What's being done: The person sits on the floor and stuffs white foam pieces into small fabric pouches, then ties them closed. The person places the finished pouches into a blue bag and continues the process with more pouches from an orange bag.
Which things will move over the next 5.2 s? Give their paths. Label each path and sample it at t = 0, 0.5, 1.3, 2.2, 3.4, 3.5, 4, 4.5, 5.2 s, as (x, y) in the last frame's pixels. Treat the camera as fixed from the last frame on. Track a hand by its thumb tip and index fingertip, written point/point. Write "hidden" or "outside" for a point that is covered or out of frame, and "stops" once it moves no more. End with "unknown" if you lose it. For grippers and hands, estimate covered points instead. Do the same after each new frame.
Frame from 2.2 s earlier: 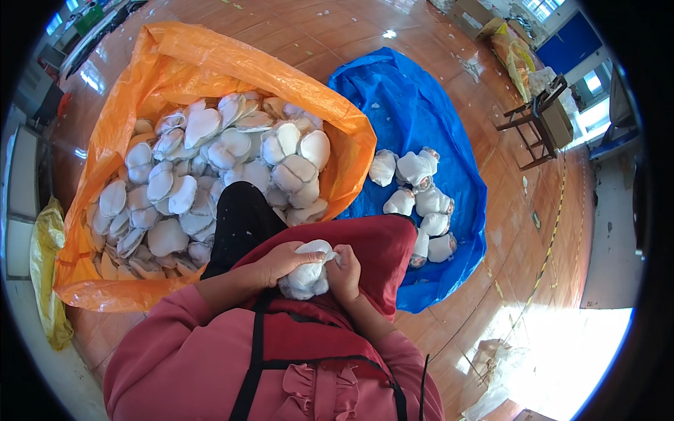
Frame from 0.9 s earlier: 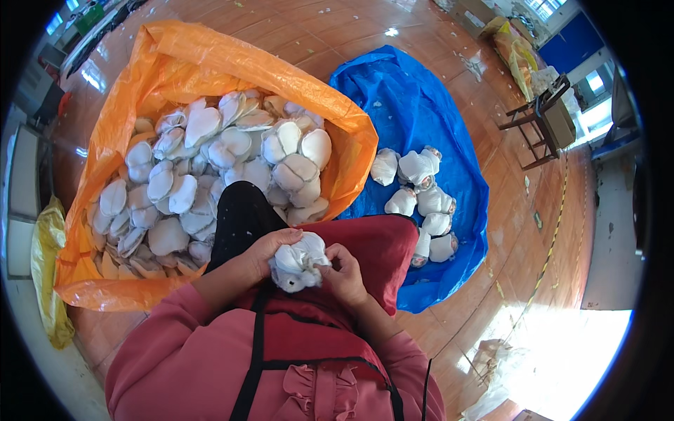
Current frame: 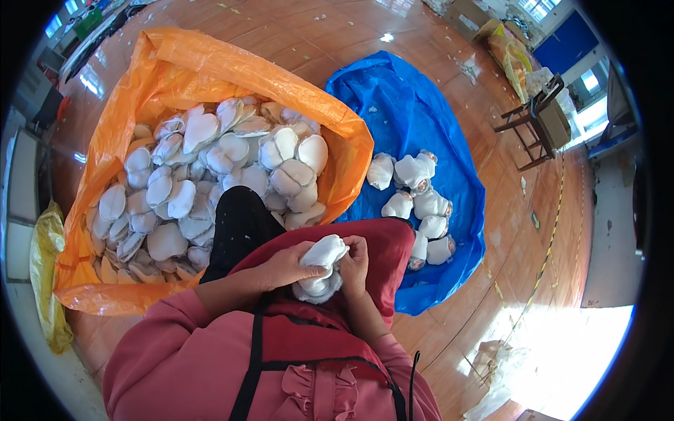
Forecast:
white fabric pouch with a doll face: (320, 269) (312, 265) (323, 272) (319, 250) (314, 267) (313, 266) (312, 264) (315, 263) (321, 261)
left hand: (325, 270)/(321, 251) (314, 244)/(313, 237) (322, 265)/(320, 255) (317, 255)/(318, 237) (309, 266)/(320, 250) (309, 263)/(320, 247) (307, 259)/(318, 245) (308, 258)/(321, 245) (303, 261)/(313, 244)
right hand: (338, 245)/(345, 242) (325, 253)/(331, 246) (338, 251)/(346, 247) (339, 249)/(339, 243) (336, 273)/(324, 260) (337, 271)/(323, 259) (330, 275)/(314, 262) (334, 270)/(319, 261) (349, 252)/(324, 253)

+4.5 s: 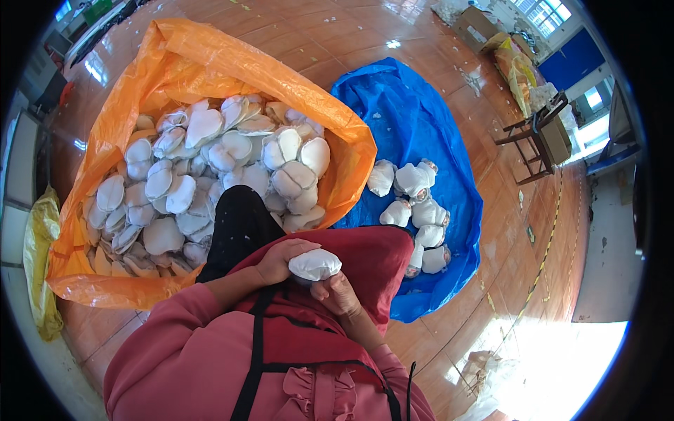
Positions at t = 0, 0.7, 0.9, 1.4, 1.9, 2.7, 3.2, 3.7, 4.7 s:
white fabric pouch with a doll face: (314, 266) (320, 265) (320, 268) (315, 272) (319, 254) (319, 259) (320, 253) (315, 260) (312, 256)
left hand: (307, 261)/(321, 249) (303, 265)/(314, 247) (310, 270)/(316, 255) (307, 269)/(309, 266) (307, 252)/(307, 246) (317, 260)/(314, 253) (306, 253)/(314, 240) (317, 238)/(316, 231) (303, 234)/(310, 235)
right hand: (333, 275)/(319, 265) (348, 257)/(323, 257) (345, 258)/(316, 260) (341, 261)/(329, 268) (341, 260)/(340, 258) (328, 260)/(323, 262) (335, 261)/(339, 251) (331, 259)/(333, 252) (308, 278)/(337, 243)

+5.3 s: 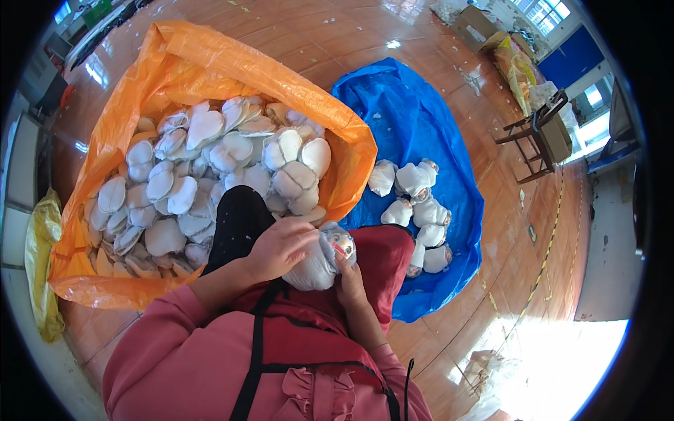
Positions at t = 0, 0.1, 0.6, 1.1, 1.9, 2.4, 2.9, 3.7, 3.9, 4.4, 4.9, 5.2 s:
white fabric pouch with a doll face: (320, 259) (321, 260) (319, 266) (313, 269) (309, 270) (308, 269) (323, 254) (314, 261) (323, 256) (312, 249) (309, 255) (310, 259)
left hand: (307, 253)/(316, 236) (311, 261)/(324, 250) (314, 271)/(316, 261) (308, 265)/(307, 260) (306, 272)/(304, 267) (299, 269)/(294, 266) (316, 266)/(317, 257) (300, 281)/(308, 270) (310, 272)/(313, 242) (306, 265)/(302, 237) (303, 270)/(300, 253) (297, 270)/(295, 258)
right hand: (339, 253)/(331, 242) (335, 254)/(327, 244) (330, 252)/(333, 241) (326, 252)/(324, 244) (320, 248)/(314, 242) (316, 247)/(315, 242) (325, 244)/(328, 232) (317, 258)/(327, 241) (336, 253)/(341, 234) (335, 255)/(338, 248) (323, 265)/(317, 264) (328, 265)/(322, 270)

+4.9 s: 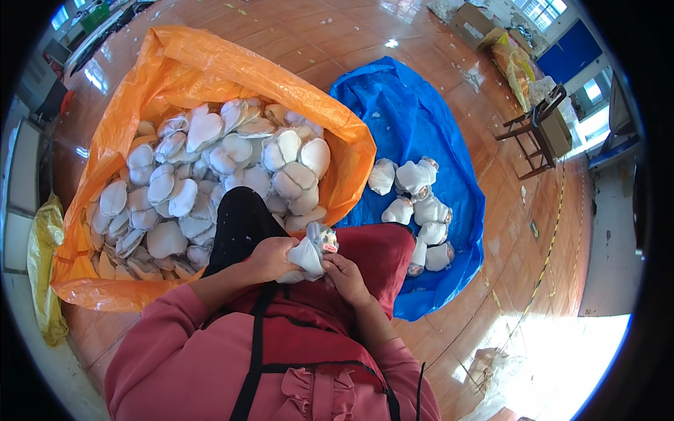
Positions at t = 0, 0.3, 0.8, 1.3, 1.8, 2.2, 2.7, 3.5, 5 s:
white fabric pouch with a doll face: (310, 255) (311, 258) (310, 257) (314, 251) (313, 259) (308, 256) (306, 255) (310, 256) (321, 265)
left hand: (304, 269)/(301, 253) (298, 270)/(296, 258) (298, 271)/(299, 259) (316, 277)/(311, 244) (312, 276)/(309, 249) (304, 269)/(312, 244) (311, 261)/(308, 241) (311, 263)/(310, 239) (304, 250)/(310, 251)
right hand: (323, 264)/(318, 263) (328, 265)/(323, 269) (331, 268)/(326, 265) (319, 268)/(320, 255) (322, 272)/(320, 267) (324, 262)/(327, 259) (316, 272)/(319, 263) (320, 265)/(333, 240) (344, 257)/(338, 254)

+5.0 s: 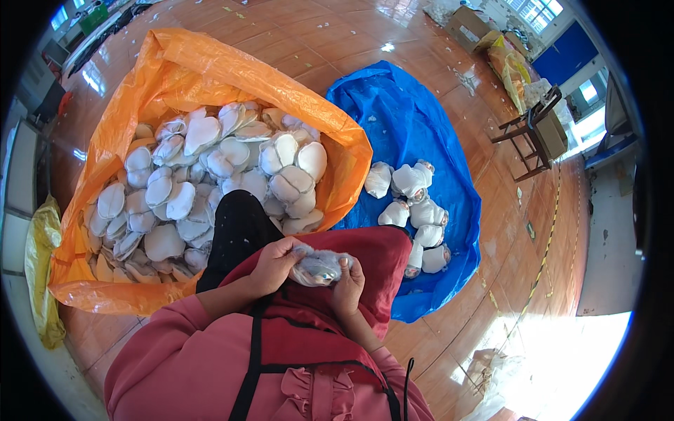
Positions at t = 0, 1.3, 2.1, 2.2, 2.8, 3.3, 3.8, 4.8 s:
white fabric pouch with a doll face: (318, 267) (316, 277) (323, 270) (323, 270) (321, 272) (312, 255) (314, 260) (414, 222)
left hand: (302, 252)/(308, 254) (301, 248)/(305, 250) (319, 272)/(318, 255) (324, 284)/(321, 252) (322, 283)/(319, 253) (313, 252)/(306, 229) (318, 268)/(315, 251) (304, 245)/(306, 237)
right hand: (341, 259)/(335, 256) (344, 264)/(339, 260) (346, 261)/(339, 257) (344, 261)/(337, 258) (336, 259)/(331, 256) (322, 267)/(320, 249) (329, 261)/(324, 251) (422, 245)/(423, 239)

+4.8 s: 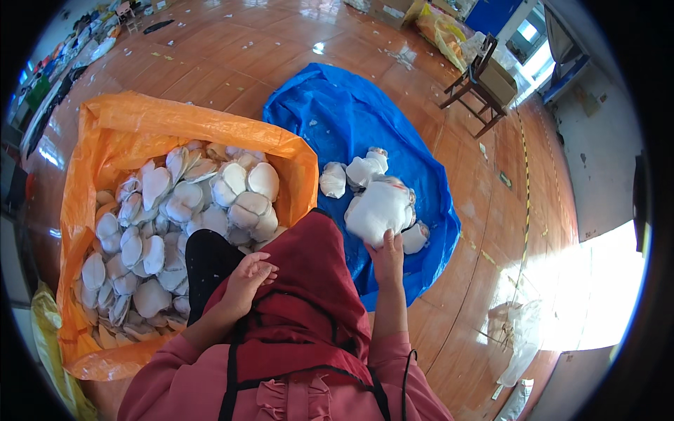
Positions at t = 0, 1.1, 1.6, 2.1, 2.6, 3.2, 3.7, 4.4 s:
left hand: (267, 266)/(268, 258) (286, 325)/(280, 297) (287, 316)/(282, 291) (287, 313)/(280, 288) (299, 322)/(291, 300) (302, 320)/(296, 298) (183, 294)/(175, 287) (210, 321)/(201, 319)
right hand: (385, 232)/(386, 226) (279, 301)/(290, 320) (284, 298)/(298, 314) (283, 291)/(296, 309) (290, 308)/(301, 323) (307, 307)/(314, 323) (279, 290)/(277, 301) (255, 285)/(253, 291)

